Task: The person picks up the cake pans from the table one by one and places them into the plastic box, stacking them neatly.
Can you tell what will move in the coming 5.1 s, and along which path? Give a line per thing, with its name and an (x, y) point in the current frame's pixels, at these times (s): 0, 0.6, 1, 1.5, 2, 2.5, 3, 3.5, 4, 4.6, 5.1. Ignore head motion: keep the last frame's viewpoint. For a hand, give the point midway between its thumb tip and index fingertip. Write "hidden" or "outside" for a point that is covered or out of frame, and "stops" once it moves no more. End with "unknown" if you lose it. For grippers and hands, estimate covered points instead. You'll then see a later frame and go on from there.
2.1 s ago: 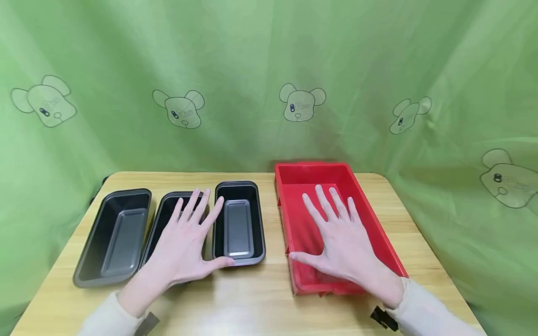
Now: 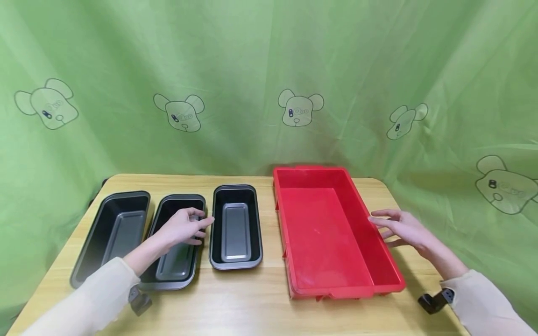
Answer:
dark metal loaf pan: (235, 228) (235, 228) (237, 228) (238, 228) (239, 227) (241, 226) (246, 221) (249, 208) (261, 200) (287, 199) (310, 203)
left hand: (224, 217) (230, 219) (232, 220) (233, 226) (233, 228) (235, 226) (238, 222) (240, 209) (251, 201) (275, 199) (297, 201)

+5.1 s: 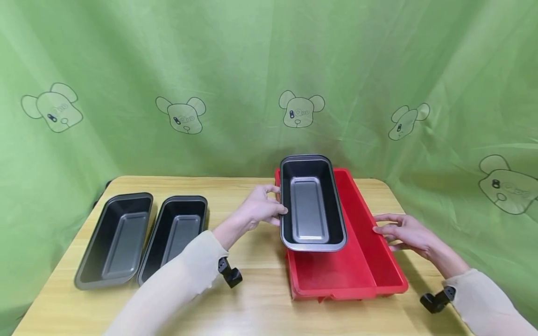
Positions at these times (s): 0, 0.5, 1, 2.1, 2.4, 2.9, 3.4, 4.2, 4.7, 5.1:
dark metal loaf pan: (311, 203) (323, 207) (329, 215) (339, 228) stops
left hand: (298, 202) (312, 205) (319, 213) (331, 225) (332, 227) (333, 229) (328, 219) (291, 202) (251, 196) (216, 198)

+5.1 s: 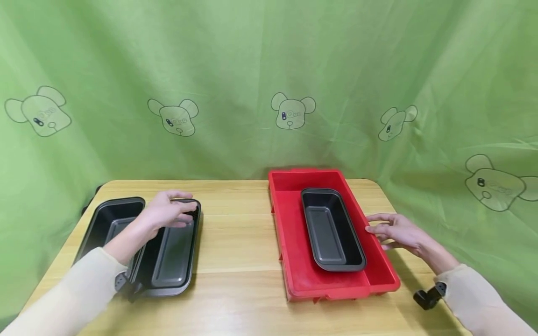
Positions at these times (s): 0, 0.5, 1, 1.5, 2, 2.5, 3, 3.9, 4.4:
dark metal loaf pan: (168, 246) (168, 246) (168, 246) (168, 246) (178, 249) (179, 250) (183, 250) (195, 244) (204, 234)
left hand: (210, 201) (173, 211) (159, 220) (161, 223) (172, 227) (174, 233) (177, 239) (187, 232) (196, 222)

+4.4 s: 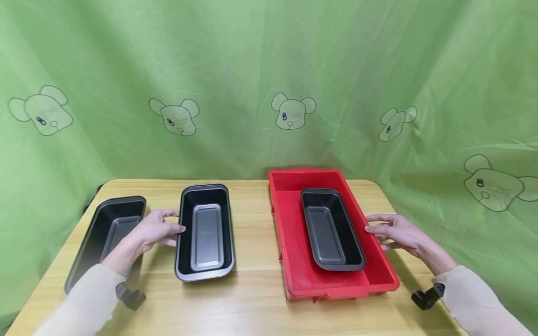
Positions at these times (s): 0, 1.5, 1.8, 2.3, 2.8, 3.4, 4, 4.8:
dark metal loaf pan: (205, 232) (262, 206) (277, 204) (297, 207) (313, 207) (325, 214) (331, 218) (336, 225)
left hand: (197, 221) (252, 197) (266, 196) (286, 198) (300, 197) (312, 202) (318, 205) (324, 210)

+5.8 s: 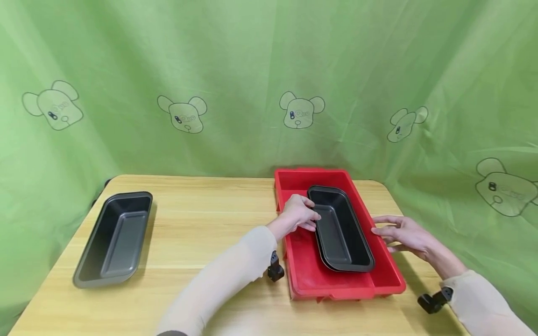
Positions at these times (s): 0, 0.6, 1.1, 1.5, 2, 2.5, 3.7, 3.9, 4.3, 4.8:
left hand: (330, 210) (323, 205) (308, 200) (288, 196) (257, 190) (214, 183) (120, 199) (111, 204) (107, 215) (114, 225)

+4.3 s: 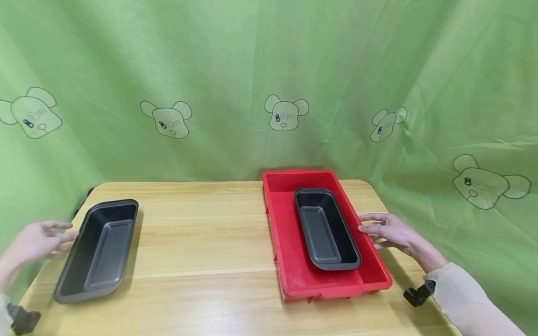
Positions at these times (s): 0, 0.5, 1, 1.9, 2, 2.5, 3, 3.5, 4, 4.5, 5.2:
dark metal loaf pan: (100, 250) (100, 250) (99, 250) (107, 248) (111, 248) (127, 243) (147, 239) (166, 234) (186, 230) (205, 225) (227, 217)
left hand: (90, 224) (97, 234) (98, 235) (103, 235) (106, 235) (122, 231) (143, 228) (165, 223) (184, 218) (201, 214) (221, 207)

